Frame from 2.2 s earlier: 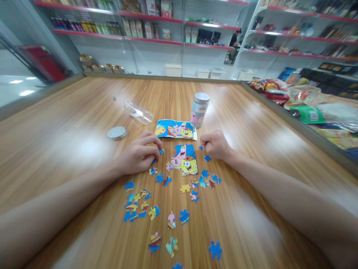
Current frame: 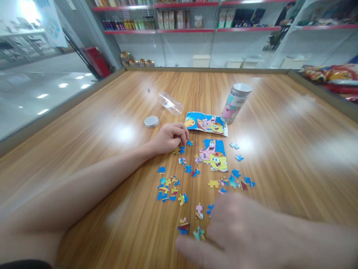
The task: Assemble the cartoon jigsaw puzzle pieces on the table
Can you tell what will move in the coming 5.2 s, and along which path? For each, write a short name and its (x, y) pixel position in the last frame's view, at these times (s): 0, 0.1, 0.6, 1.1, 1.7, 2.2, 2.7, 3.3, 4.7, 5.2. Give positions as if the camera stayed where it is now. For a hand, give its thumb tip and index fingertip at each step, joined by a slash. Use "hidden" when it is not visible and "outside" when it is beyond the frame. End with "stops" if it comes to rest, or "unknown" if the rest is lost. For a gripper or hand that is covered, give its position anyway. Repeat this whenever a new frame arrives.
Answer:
dark red puzzle piece: (244, 185) (244, 185) (244, 185) (244, 185) (241, 188) hidden hidden (206, 163) (205, 164) (203, 166)
left hand: (178, 139)/(184, 147) (178, 139)/(184, 147) (179, 139)/(184, 147) (179, 139)/(183, 148) (185, 148)/(193, 152) (188, 161)/(205, 159) (190, 169)/(207, 162) stops

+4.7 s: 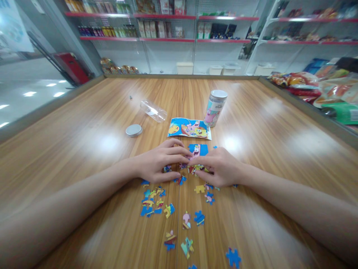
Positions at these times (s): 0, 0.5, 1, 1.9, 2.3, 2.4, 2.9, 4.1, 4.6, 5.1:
left hand: (179, 177)/(193, 166) (179, 177)/(193, 166) (179, 177)/(193, 166) (178, 183)/(193, 166) (177, 183)/(193, 166) (178, 183)/(193, 165) (178, 183)/(193, 166) (177, 184)/(192, 175) (179, 187)/(196, 172) (180, 185)/(193, 168)
right hand: (199, 171)/(190, 166) (196, 170)/(191, 168) (192, 178)/(188, 173) (193, 180)/(191, 173) (196, 173)/(193, 166) (199, 174)/(193, 165) (208, 171)/(193, 171) (208, 166)/(195, 164) (208, 167)/(195, 164) (205, 168)/(195, 163)

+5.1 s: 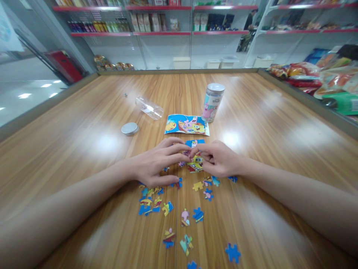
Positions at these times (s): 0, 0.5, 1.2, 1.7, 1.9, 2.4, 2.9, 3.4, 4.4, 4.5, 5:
dark red puzzle piece: (191, 169) (192, 168) hidden hidden hidden hidden hidden hidden (191, 209) stops
blue and red puzzle piece: (178, 183) (178, 183) (178, 183) (178, 183) (178, 183) (178, 183) (178, 183) (178, 183) (181, 191) (179, 195) (178, 202)
left hand: (178, 182)/(191, 165) (178, 179)/(193, 166) (178, 176)/(192, 164) (178, 175)/(194, 164) (178, 175)/(194, 163) (178, 176)/(194, 163) (179, 177)/(195, 164) (179, 173)/(194, 163) (174, 154)/(184, 148) (175, 154)/(184, 148) (167, 137)/(173, 134)
right hand: (203, 164)/(193, 160) (194, 171)/(195, 163) (199, 159)/(194, 163) (198, 162)/(200, 158) (196, 166)/(197, 162) (187, 210)/(196, 203) (176, 246)/(180, 232) (186, 209)/(184, 209) (188, 192)/(189, 194) (186, 200)/(186, 199) (192, 186)/(185, 187)

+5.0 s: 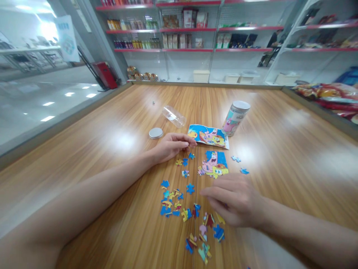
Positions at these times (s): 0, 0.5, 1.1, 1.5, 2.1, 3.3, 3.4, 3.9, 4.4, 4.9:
left hand: (190, 145)/(196, 142) (191, 147)/(195, 147) (192, 169)/(208, 163) (192, 170)/(207, 161) (178, 154)/(181, 158) (181, 154)/(182, 160) (180, 154)/(182, 160) (181, 153)/(182, 160) (181, 153)/(182, 160) (185, 146)/(187, 149)
right hand: (211, 196)/(204, 196) (222, 185)/(220, 192) (233, 160)/(233, 156) (232, 158)/(239, 159) (246, 174)/(244, 169) (237, 143)/(232, 140) (239, 141)/(235, 138) (238, 139)/(238, 128) (234, 145)/(233, 148) (239, 148)/(235, 153)

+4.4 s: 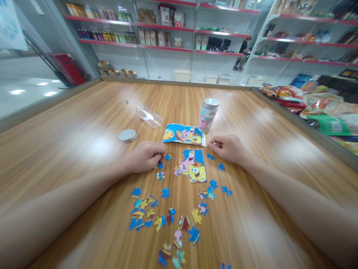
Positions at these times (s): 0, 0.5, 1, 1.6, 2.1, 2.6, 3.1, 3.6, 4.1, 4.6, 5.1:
left hand: (157, 156)/(160, 163) (161, 148)/(164, 152) (169, 149)/(167, 153) (169, 149)/(170, 150) (165, 144)/(163, 149) (164, 147)/(168, 149) (164, 148)/(168, 148) (163, 148)/(168, 148) (164, 147)/(168, 148) (159, 141)/(159, 144) (160, 142)/(159, 145)
right hand: (211, 143)/(211, 146) (215, 145)/(212, 151) (208, 145)/(208, 146) (210, 143)/(209, 145) (211, 141)/(211, 142) (210, 143)/(207, 142) (211, 144)/(205, 142) (211, 144)/(206, 142) (213, 140)/(209, 138) (217, 138)/(213, 131) (215, 140)/(212, 135)

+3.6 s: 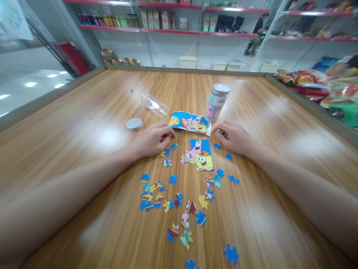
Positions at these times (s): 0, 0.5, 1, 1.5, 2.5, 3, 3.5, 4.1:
left hand: (170, 137)/(174, 138) (170, 136)/(174, 137) (165, 130)/(166, 133) (166, 131)/(165, 135) (171, 143)/(181, 138) (177, 162)/(192, 158) (169, 144)/(156, 147) (169, 146)/(157, 150)
right hand: (218, 134)/(214, 131) (220, 130)/(217, 127) (225, 128)/(221, 121) (223, 130)/(220, 124) (220, 135)/(217, 125) (208, 154)/(201, 147) (225, 125)/(230, 128) (229, 159)/(227, 155)

